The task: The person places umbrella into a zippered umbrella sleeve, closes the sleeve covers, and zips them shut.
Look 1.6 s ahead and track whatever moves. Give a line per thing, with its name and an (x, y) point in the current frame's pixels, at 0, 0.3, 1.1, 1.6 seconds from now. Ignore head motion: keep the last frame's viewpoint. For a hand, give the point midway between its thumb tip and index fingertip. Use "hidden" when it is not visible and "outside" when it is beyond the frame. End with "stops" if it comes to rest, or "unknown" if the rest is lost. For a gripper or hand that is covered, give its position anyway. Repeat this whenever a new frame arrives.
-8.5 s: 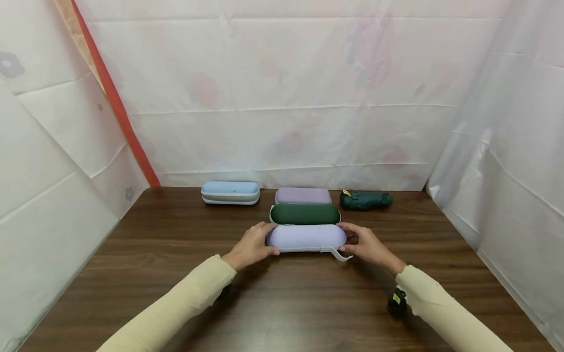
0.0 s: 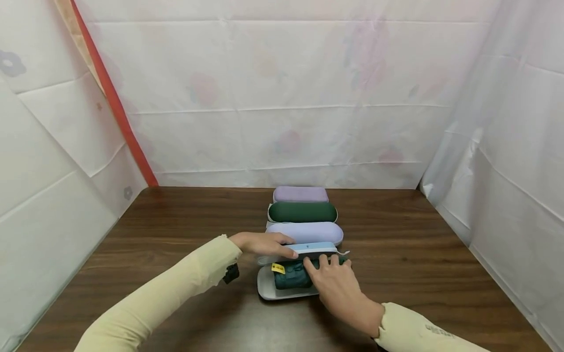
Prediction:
dark green folded umbrella: (310, 273) (300, 278) stops
right hand: (306, 275) (297, 281) (292, 277) (316, 262)

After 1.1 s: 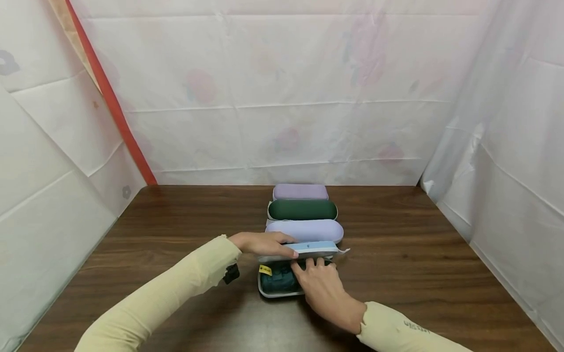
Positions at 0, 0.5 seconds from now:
right hand: (292, 275) (316, 261)

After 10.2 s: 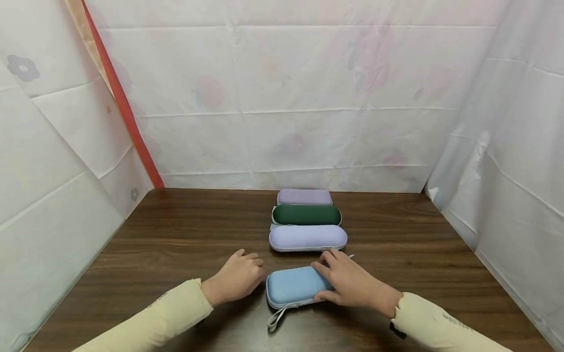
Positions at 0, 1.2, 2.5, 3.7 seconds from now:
light blue zippered umbrella case: (306, 286) (307, 282) (307, 280) (308, 264)
left hand: (254, 280) (252, 299) (267, 308) (264, 279)
right hand: (305, 282) (305, 280) (305, 279) (305, 264)

